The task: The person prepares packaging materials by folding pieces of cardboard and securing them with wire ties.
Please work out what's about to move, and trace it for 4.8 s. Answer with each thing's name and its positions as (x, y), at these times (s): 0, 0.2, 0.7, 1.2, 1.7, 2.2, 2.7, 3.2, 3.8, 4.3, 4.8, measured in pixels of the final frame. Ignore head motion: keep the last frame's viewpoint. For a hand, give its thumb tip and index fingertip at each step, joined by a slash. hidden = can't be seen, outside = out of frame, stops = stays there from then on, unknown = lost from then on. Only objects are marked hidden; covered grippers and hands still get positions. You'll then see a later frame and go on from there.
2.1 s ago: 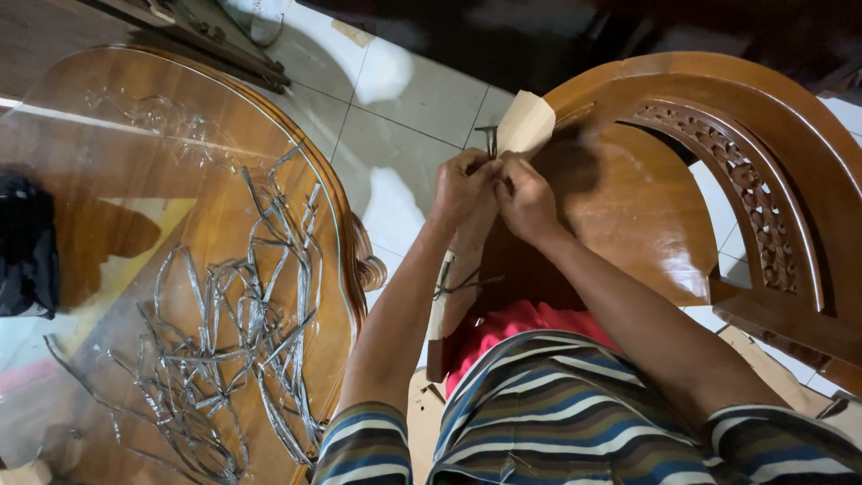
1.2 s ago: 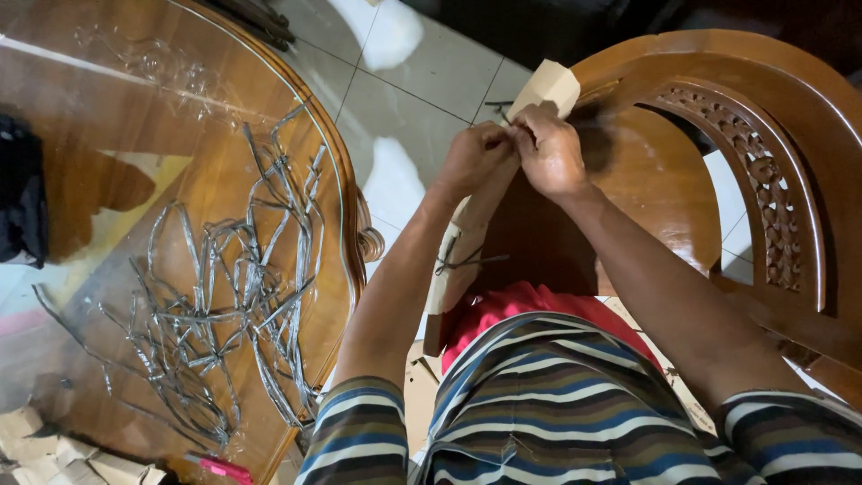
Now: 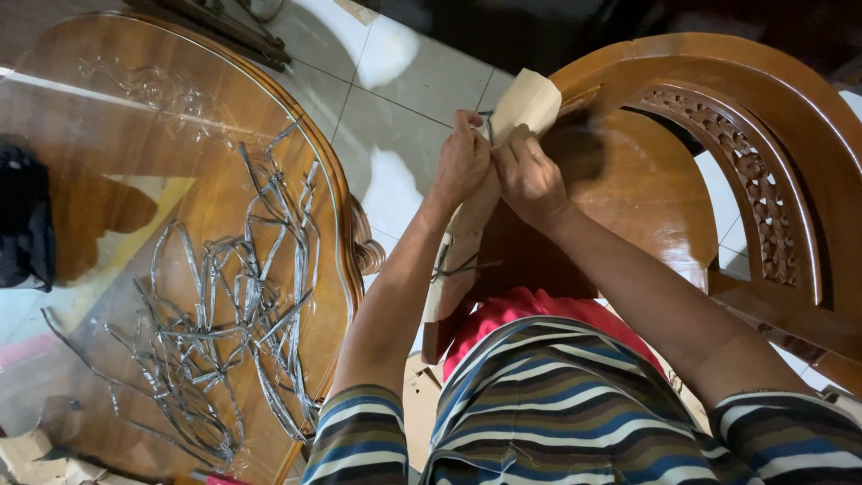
dark plastic tie string: (488, 131) (488, 131) (487, 147) (486, 151) (479, 143) (488, 163) (491, 162) (500, 162) (482, 146) (472, 169) (448, 164)
left hand: (482, 143)/(479, 124) (480, 150)/(478, 125) (496, 165)/(490, 161) (454, 166)/(448, 169) (447, 107)/(457, 124) (448, 114)/(452, 131) (461, 120)/(461, 131) (476, 128)/(468, 130) (471, 103)/(478, 119) (492, 189)/(470, 165) (476, 197)/(460, 182)
right hand: (492, 144)/(497, 155) (494, 148)/(503, 162) (491, 156)/(486, 157) (516, 153)/(526, 164) (494, 133)/(493, 154) (522, 137)/(526, 162) (511, 146)/(515, 172) (528, 145)/(525, 166) (490, 138)/(481, 130) (464, 148)/(468, 162) (452, 169)/(456, 182)

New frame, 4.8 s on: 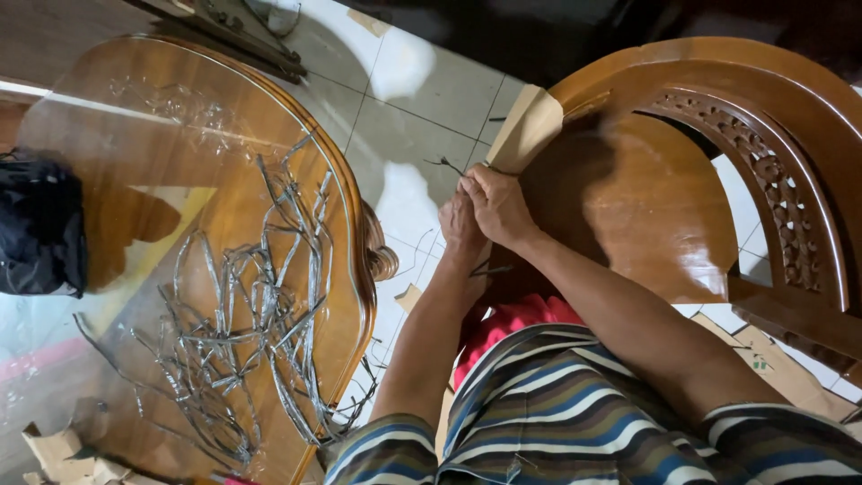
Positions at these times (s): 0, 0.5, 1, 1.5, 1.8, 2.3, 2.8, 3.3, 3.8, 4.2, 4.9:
dark plastic tie string: (458, 172) (499, 164) (495, 143) (501, 142) (498, 137) (483, 145) (487, 145) (488, 158) (489, 155) (491, 160) (499, 167)
left hand: (486, 204)/(470, 190) (496, 172)/(504, 165) (494, 155)/(498, 146) (494, 157)/(504, 161) (498, 152)/(505, 153) (491, 153)/(485, 147) (503, 173)/(481, 147) (492, 177)/(479, 151) (483, 169)/(477, 157) (502, 171)/(497, 169) (479, 173)/(480, 176)
right hand: (462, 178)/(466, 190) (500, 141)/(494, 143) (495, 136)/(487, 128) (496, 106)/(492, 90) (503, 150)/(499, 141) (495, 163)/(498, 158) (497, 158)/(503, 153) (493, 168)/(500, 173) (492, 162)/(490, 158) (490, 162)/(491, 159) (514, 164)/(517, 163)

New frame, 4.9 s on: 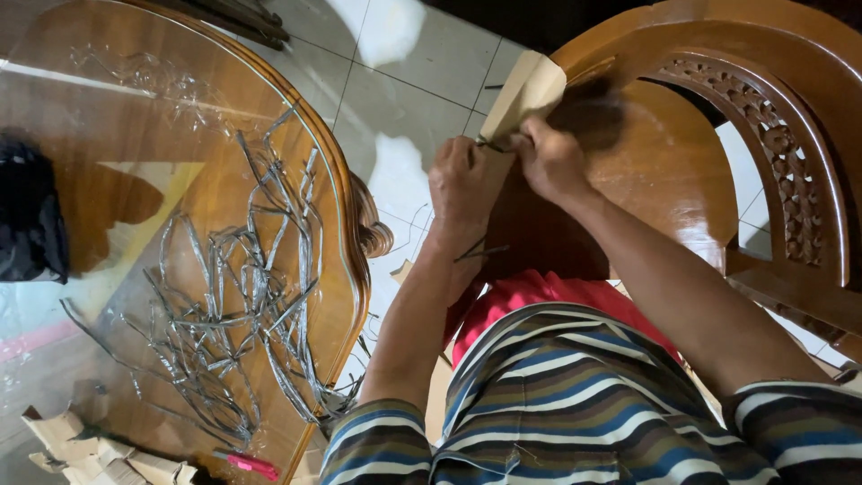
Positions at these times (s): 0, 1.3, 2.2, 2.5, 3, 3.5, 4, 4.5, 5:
left hand: (472, 152)/(473, 155) (515, 134)/(487, 105) (474, 263)/(437, 241) (435, 338)/(411, 330) (421, 419)/(421, 412) (503, 462)/(505, 455) (403, 483)/(413, 478) outside outside
right hand: (509, 142)/(512, 141) (633, 297)/(633, 294) (608, 296)/(609, 290) (551, 318)/(557, 308) (503, 354)/(508, 341) (589, 387)/(593, 374) (554, 416)/(560, 410) (435, 473)/(439, 460) (463, 463)/(468, 451)

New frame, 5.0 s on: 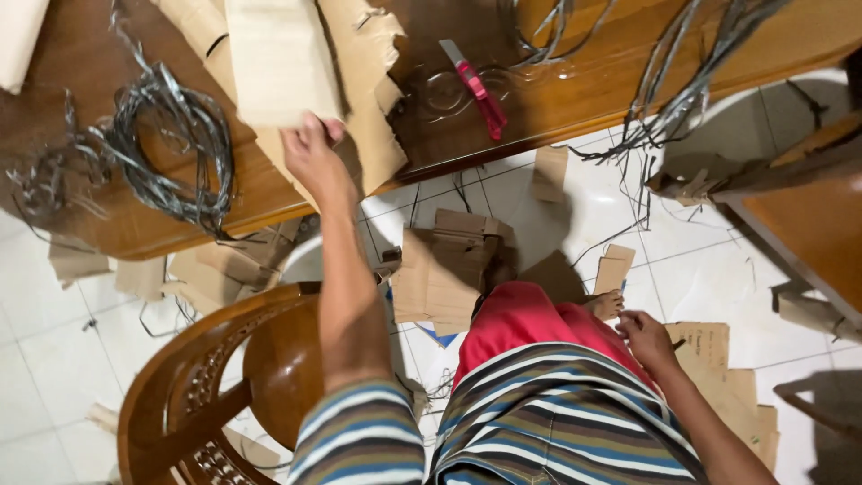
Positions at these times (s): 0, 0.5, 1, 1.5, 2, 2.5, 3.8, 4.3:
folded Sarimi cardboard piece: (283, 61) (698, 234) (792, 264) outside outside outside outside outside
left hand: (313, 116)/(321, 131) (595, 296)/(606, 276) (716, 293)/(723, 293) (848, 243)/(827, 271) outside (806, 255)/(802, 247) outside outside
right hand: (622, 317)/(619, 313) (711, 243)/(664, 224) (859, 293)/(800, 267) (861, 326)/(858, 316) outside outside outside outside

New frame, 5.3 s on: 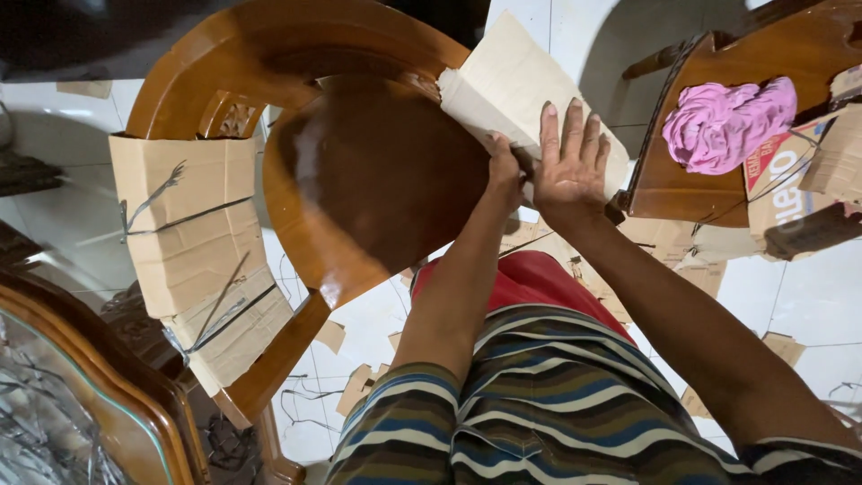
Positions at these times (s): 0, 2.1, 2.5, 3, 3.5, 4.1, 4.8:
folded Sarimi cardboard piece: (528, 105) (511, 109) (497, 90) (503, 94) (523, 119) (508, 118) (505, 100)
left hand: (500, 127)/(507, 149) (474, 111)/(482, 118) (550, 115)/(489, 101) (523, 87)/(471, 88) (518, 74)/(449, 77) (516, 75)/(451, 95) (449, 77)/(459, 91)
right hand: (534, 164)/(553, 109) (543, 143)/(564, 107) (541, 147)/(555, 101) (549, 169)/(573, 146) (557, 185)/(583, 156) (556, 181)/(588, 174) (528, 136)/(539, 89)

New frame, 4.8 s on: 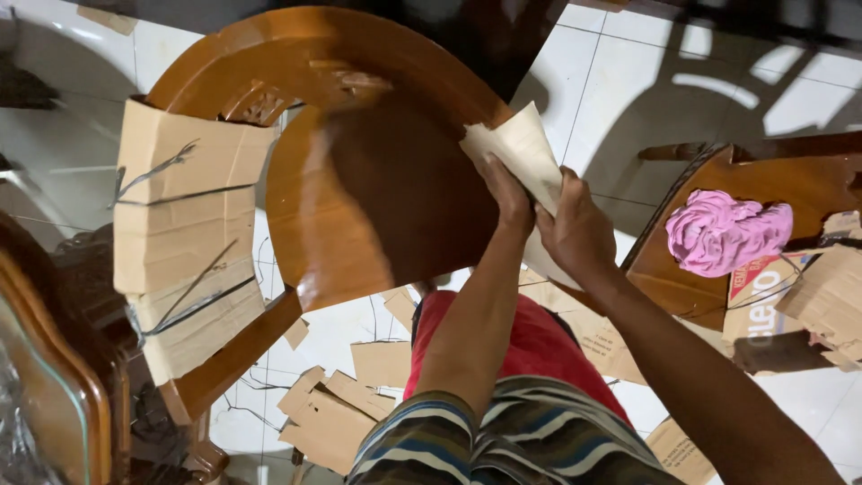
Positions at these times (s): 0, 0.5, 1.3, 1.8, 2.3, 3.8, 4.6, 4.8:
folded Sarimi cardboard piece: (525, 168) (522, 183) (519, 177) (512, 181) (509, 179) (422, 225) stops
left hand: (478, 136)/(483, 145) (460, 139)/(477, 145) (506, 193)/(510, 209) (495, 204)/(505, 222) (407, 293)/(406, 277) (164, 458)/(178, 451) (38, 392)/(30, 393) (13, 413)/outside
right hand: (539, 209)/(561, 169) (535, 211)/(559, 171) (537, 211)/(561, 172) (536, 213)/(560, 175) (521, 219)/(552, 159) (349, 328)/(359, 303) (261, 390)/(272, 366) (242, 397)/(251, 376)

